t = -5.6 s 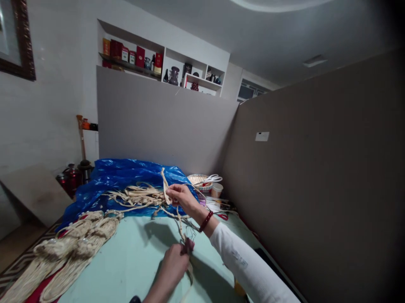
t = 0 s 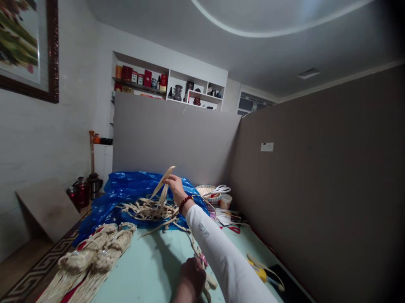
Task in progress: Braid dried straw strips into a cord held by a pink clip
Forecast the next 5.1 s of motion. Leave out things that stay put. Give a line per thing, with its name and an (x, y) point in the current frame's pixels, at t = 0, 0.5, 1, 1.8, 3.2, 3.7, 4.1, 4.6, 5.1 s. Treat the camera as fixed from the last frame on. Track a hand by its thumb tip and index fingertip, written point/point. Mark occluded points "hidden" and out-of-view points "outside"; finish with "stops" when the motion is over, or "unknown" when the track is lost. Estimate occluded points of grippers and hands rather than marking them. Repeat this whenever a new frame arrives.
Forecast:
braided straw cord: (193, 244) (195, 247) (198, 257) (205, 279) (201, 261) (203, 265) (202, 267) (203, 265) (205, 262)
pink binder clip: (203, 261) (204, 258) hidden hidden hidden (206, 256) stops
wide dried straw strip: (163, 181) (169, 180) (217, 262) (214, 282) (211, 272) (210, 284) (204, 263) (207, 273) (212, 271)
right hand: (164, 179)/(163, 180) (170, 176)/(170, 175) (213, 252)/(213, 254) (213, 268)/(212, 271) (220, 266)/(219, 249) (264, 232)/(254, 218) (218, 295)/(211, 302) (234, 240)/(235, 252) (215, 271)/(223, 283)

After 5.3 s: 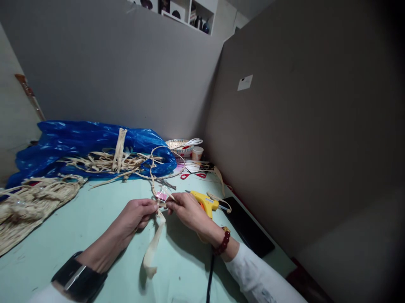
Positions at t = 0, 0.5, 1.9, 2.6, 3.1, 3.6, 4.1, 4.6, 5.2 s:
wide dried straw strip: (163, 205) (164, 204) (163, 204) (163, 206) (164, 207) (169, 219) (175, 233) (183, 249) (182, 246)
right hand: (170, 203)/(171, 214) (181, 192)/(178, 203) (170, 204)/(164, 209) (166, 205)/(162, 206) (168, 206)/(168, 209) (162, 209)/(161, 216) (157, 215)/(160, 221) (161, 211)/(159, 219) (160, 208)/(160, 220)

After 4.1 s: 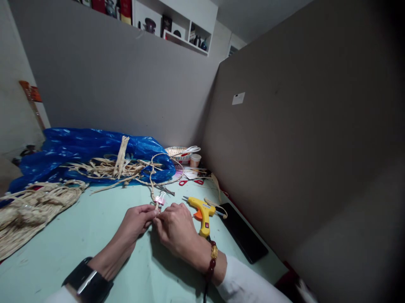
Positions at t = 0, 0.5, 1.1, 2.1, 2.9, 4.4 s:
wide dried straw strip: (175, 237) (182, 253) (181, 249) (184, 252) (118, 266) (122, 267)
left hand: (163, 210)/(160, 213) (164, 213)/(161, 217) (162, 214)/(156, 208) (163, 228)/(169, 228) (161, 217)/(160, 223) (160, 213)/(152, 221)
right hand: (158, 219)/(160, 225) (162, 215)/(160, 223) (161, 213)/(160, 224) (162, 215)/(166, 223) (163, 216)/(158, 226) (164, 233)/(155, 226)

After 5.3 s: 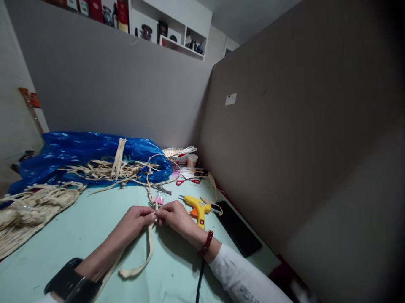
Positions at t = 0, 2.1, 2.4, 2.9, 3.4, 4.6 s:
wide dried straw strip: (111, 271) (136, 245) (137, 246) (166, 259) (168, 258) (184, 256)
right hand: (158, 213)/(158, 224) (158, 214)/(159, 221) (158, 215)/(157, 213) (157, 213)/(161, 214) (165, 215)/(167, 220) (160, 218)/(160, 227)

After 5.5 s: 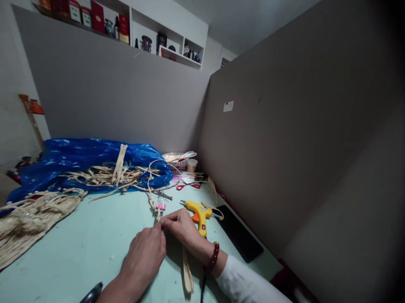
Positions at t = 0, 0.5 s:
left hand: (160, 230)/(162, 232) (158, 219)/(158, 234)

